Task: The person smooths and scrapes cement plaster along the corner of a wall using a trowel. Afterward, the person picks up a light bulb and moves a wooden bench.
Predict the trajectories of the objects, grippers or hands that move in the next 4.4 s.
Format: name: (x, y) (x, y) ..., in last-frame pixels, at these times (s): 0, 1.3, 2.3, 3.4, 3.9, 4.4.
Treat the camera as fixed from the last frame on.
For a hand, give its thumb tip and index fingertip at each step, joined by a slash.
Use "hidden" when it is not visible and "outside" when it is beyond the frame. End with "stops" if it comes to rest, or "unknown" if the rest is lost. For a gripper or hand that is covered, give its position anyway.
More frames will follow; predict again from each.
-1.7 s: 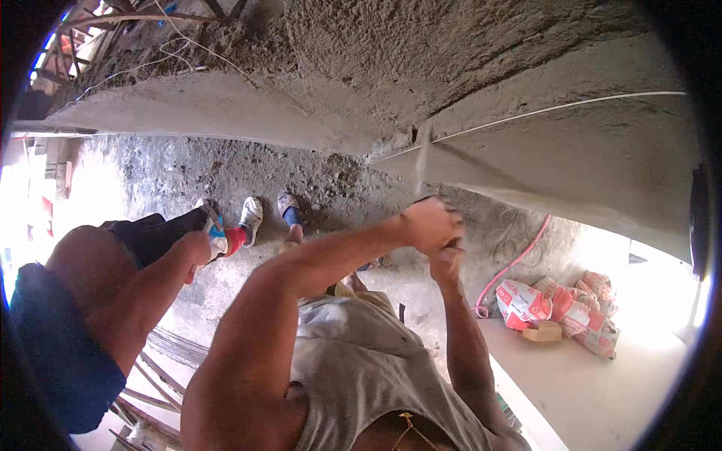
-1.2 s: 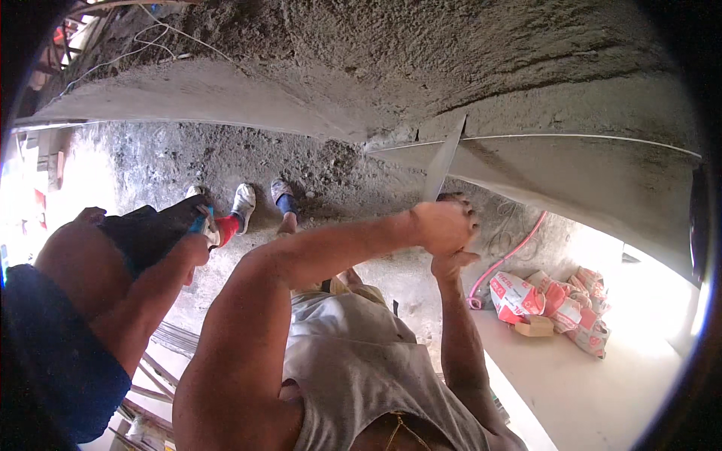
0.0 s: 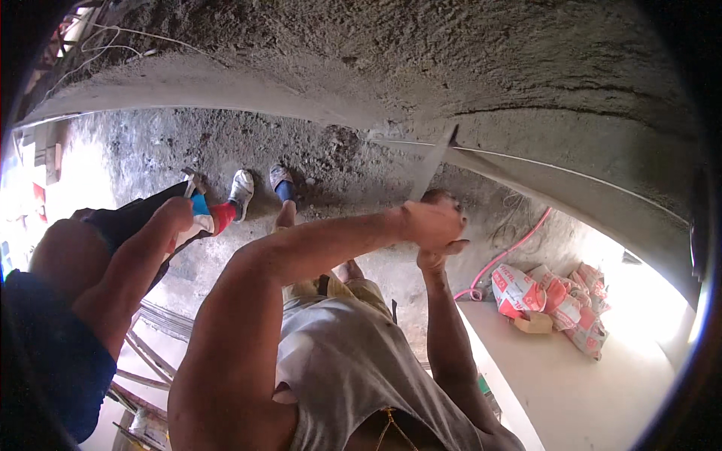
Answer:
pointed steel trowel: (425, 180) (413, 176) (383, 255) (384, 219) (330, 102) (302, 126)
left hand: (458, 247)/(446, 226) (458, 234)/(434, 216) (350, 284)/(350, 267) (295, 232)/(290, 233) (234, 264)/(232, 263) (217, 229)/(216, 234)
right hand: (418, 229)/(418, 218) (417, 225)/(415, 226) (371, 265)/(378, 258) (381, 232)/(378, 236) (300, 135)/(295, 135) (285, 141)/(277, 142)

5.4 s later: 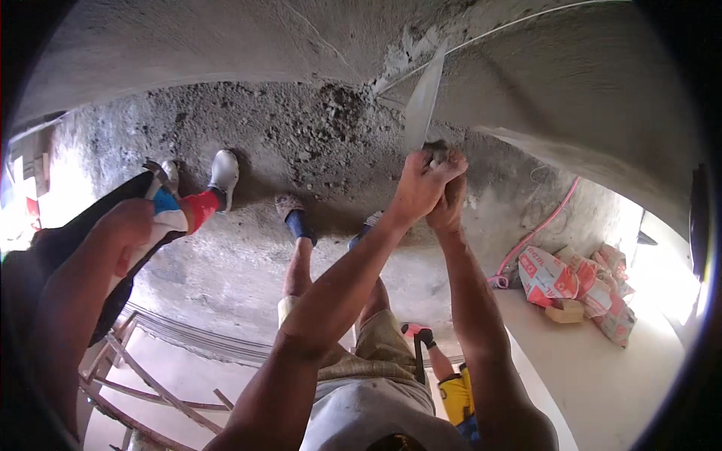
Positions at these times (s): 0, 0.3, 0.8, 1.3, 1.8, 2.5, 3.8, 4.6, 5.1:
pointed steel trowel: (421, 116) (453, 100) (447, 111) (449, 104) (411, 115) (434, 144) (422, 132) (417, 122) (390, 129)
left hand: (454, 160)/(454, 164) (474, 145)/(473, 151) (470, 152)/(467, 159) (470, 146)/(466, 151) (437, 151)/(433, 152) (460, 183)/(460, 185) (441, 158)/(437, 168) (436, 148)/(429, 159) (412, 151)/(406, 159)
right hand: (437, 166)/(429, 155) (446, 158)/(450, 139) (448, 169)/(454, 145) (468, 164)/(462, 154) (421, 161)/(420, 155) (448, 200)/(444, 183) (439, 182)/(439, 175) (434, 163)/(430, 162) (418, 163)/(414, 165)

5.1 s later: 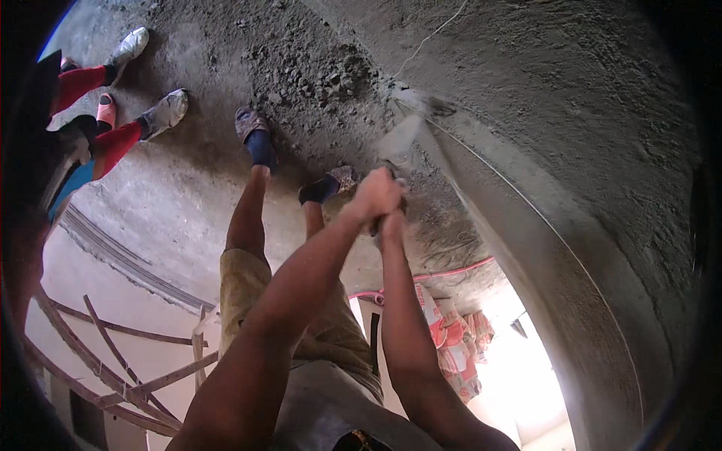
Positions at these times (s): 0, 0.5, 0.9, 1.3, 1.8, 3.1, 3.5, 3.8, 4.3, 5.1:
pointed steel trowel: (396, 144) (417, 159) (445, 182) (445, 176) (424, 166) (441, 186) (441, 183) (448, 180) (456, 190) (440, 172)
left hand: (402, 185)/(390, 184) (418, 203)/(407, 203) (434, 220)/(420, 217) (440, 219)/(428, 213) (429, 206)/(412, 209) (439, 226)/(424, 222) (440, 222)/(424, 224) (446, 226)/(428, 229) (453, 239)/(439, 235) (445, 222)/(428, 217)
right hand: (397, 194)/(390, 190) (397, 208)/(395, 204) (411, 225)/(416, 218) (416, 217)/(419, 213) (414, 212)/(407, 208) (424, 226)/(415, 220) (427, 227)/(416, 222) (438, 231)/(423, 225) (443, 242)/(432, 232) (432, 225)/(418, 227)

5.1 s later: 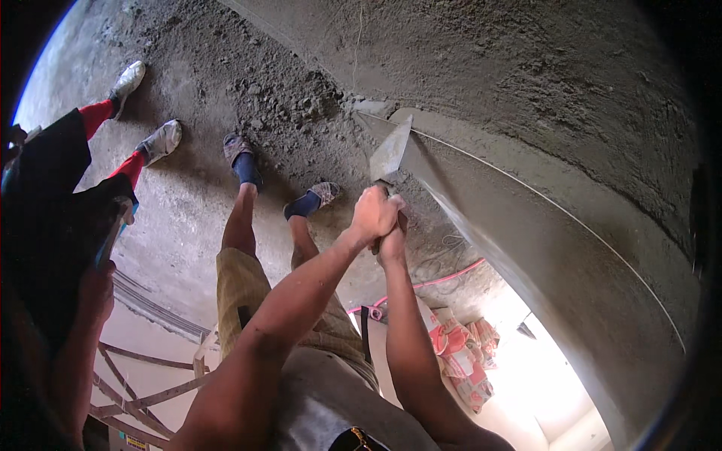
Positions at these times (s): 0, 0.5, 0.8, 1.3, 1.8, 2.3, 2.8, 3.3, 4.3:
pointed steel trowel: (388, 158) (393, 156) (391, 160) (402, 160) (460, 210) (313, 190) (277, 282) (281, 326) (358, 190)
left hand: (399, 198)/(385, 199) (401, 200)/(389, 200) (399, 200)/(386, 202) (408, 208)/(395, 211) (451, 274)/(451, 246) (230, 290)/(231, 275) (187, 280)/(185, 270) (154, 261)/(159, 261) (204, 195)/(197, 185)
right hand: (390, 206)/(379, 211) (388, 207)/(378, 206) (398, 208)/(384, 212) (399, 217)/(387, 220) (403, 264)/(419, 246) (331, 224)/(341, 203) (270, 313)/(299, 308) (274, 337)/(285, 328) (364, 248)/(363, 250)

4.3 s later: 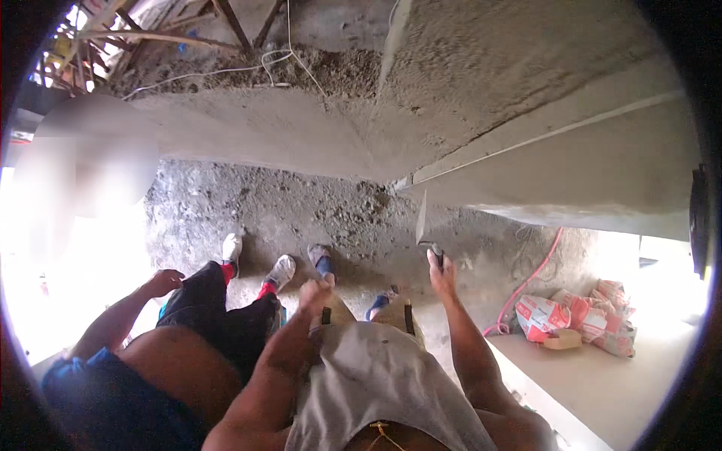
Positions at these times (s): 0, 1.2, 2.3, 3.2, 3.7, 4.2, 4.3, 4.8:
pointed steel trowel: (423, 229) (433, 213) (411, 223) (536, 266) (478, 253) hidden hidden hidden
left hand: (338, 283)/(330, 281) (346, 312)/(331, 300) (335, 316)/(324, 309) (350, 247)/(345, 241) (325, 271)/(315, 264) (314, 277)/(307, 281) (307, 268)/(301, 273) (275, 243)/(271, 248)
right hand: (441, 254)/(444, 260) (432, 229)/(429, 230) (417, 244)/(417, 243) (529, 267)/(526, 270) (471, 262)/(472, 258) (423, 258)/(422, 254) (428, 256)/(428, 253) (503, 243)/(503, 241)

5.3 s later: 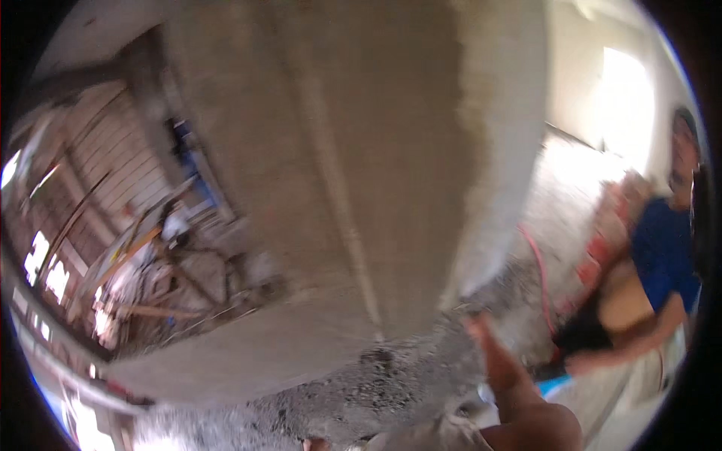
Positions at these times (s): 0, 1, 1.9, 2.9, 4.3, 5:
pointed steel trowel: hidden (512, 375) (524, 286) (506, 145) hidden hidden
left hand: (329, 428)/(329, 432) (445, 366)/(442, 367) (544, 131)/(544, 128) (552, 124)/(550, 117) (565, 153)/(562, 155) (545, 141)/(544, 129)
right hand: (468, 318)/(472, 322) (511, 377)/(512, 375) (529, 290)/(532, 294) (513, 154)/(514, 156) unknown

